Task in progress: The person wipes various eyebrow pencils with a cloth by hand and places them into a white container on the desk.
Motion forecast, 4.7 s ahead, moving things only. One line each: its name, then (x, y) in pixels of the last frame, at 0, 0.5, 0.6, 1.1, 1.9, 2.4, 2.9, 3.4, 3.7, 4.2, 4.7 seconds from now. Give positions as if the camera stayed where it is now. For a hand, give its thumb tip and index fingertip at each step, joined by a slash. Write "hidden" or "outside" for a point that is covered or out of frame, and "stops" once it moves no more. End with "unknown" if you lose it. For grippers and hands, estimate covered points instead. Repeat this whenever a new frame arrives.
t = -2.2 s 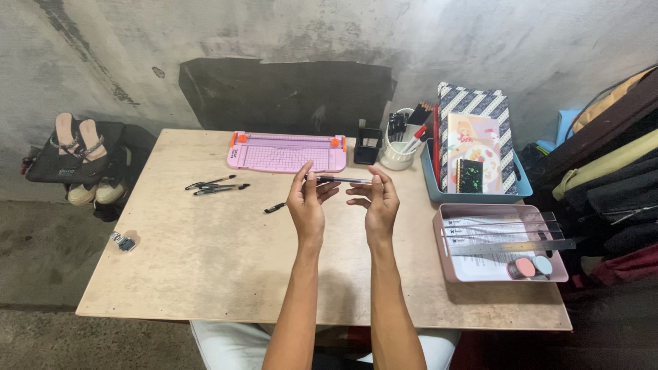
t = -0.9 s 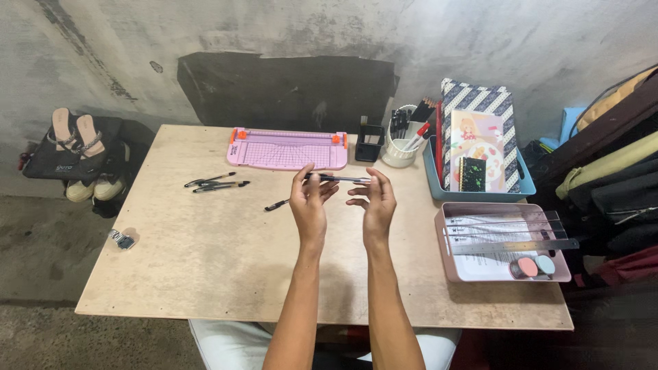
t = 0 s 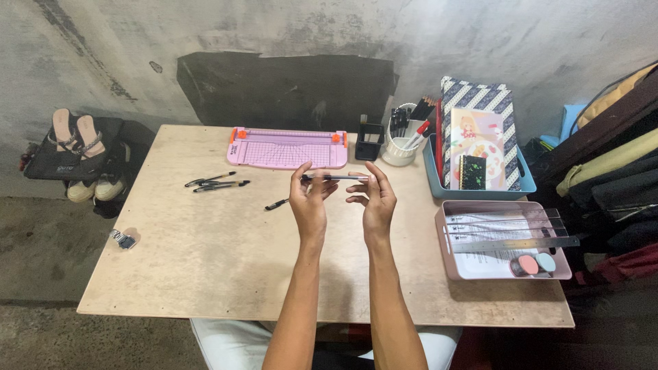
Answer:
black and clear pen: (335, 178) (331, 180) (333, 180) (335, 180) (341, 180) (338, 179) (333, 179) (343, 177) (358, 161) (417, 110) (405, 111)
left hand: (318, 172)/(313, 164) (315, 173)/(307, 162) (315, 173)/(309, 162) (311, 175)/(309, 161) (335, 176)/(316, 167) (307, 176)/(312, 164) (310, 174)/(311, 165) (311, 173)/(320, 167) (362, 164)/(359, 154) (417, 120)/(418, 109) (395, 119)/(395, 99)
right hand: (373, 176)/(366, 164) (369, 176)/(361, 167) (370, 176)/(361, 167) (367, 178)/(361, 169) (357, 176)/(361, 171) (377, 176)/(369, 165) (369, 177)/(362, 166) (379, 176)/(366, 168) (393, 181)/(381, 175) (420, 116)/(424, 102) (411, 109)/(414, 102)

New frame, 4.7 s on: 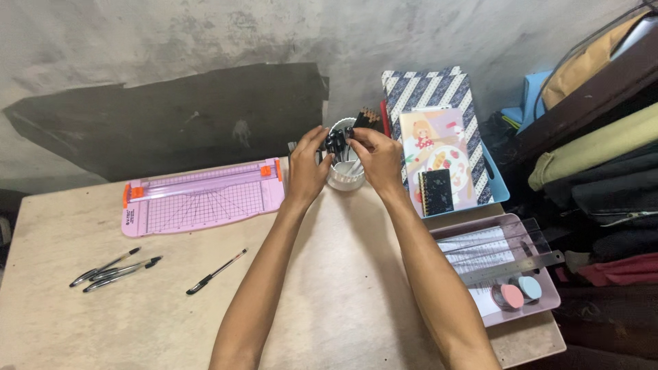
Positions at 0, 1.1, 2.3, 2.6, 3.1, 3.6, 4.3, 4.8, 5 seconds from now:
black and clear pen: (217, 271) (217, 271) (217, 271) (206, 270) (205, 266) (245, 250) (254, 292) (246, 289) (249, 289)
left hand: (332, 155)/(327, 129) (327, 160)/(316, 136) (167, 284)/(156, 270) (191, 287)/(183, 279) (179, 288)/(175, 280) (206, 283)/(190, 251) (230, 324)/(192, 302) (187, 336)/(184, 302) (191, 331)/(187, 293)
right hand: (350, 140)/(353, 131) (340, 155)/(344, 146) (190, 272)/(187, 264) (207, 275)/(196, 269) (204, 274)/(206, 263) (261, 263)/(265, 233) (277, 299)/(283, 271) (293, 295)/(287, 271) (292, 301)/(284, 271)

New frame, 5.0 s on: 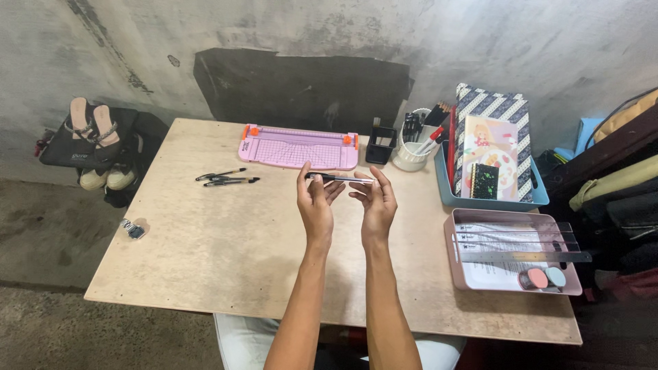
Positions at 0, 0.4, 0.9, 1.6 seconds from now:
left hand: (316, 176)/(311, 162) (336, 179)/(319, 167) (317, 178)/(314, 165) (313, 179)/(313, 168)

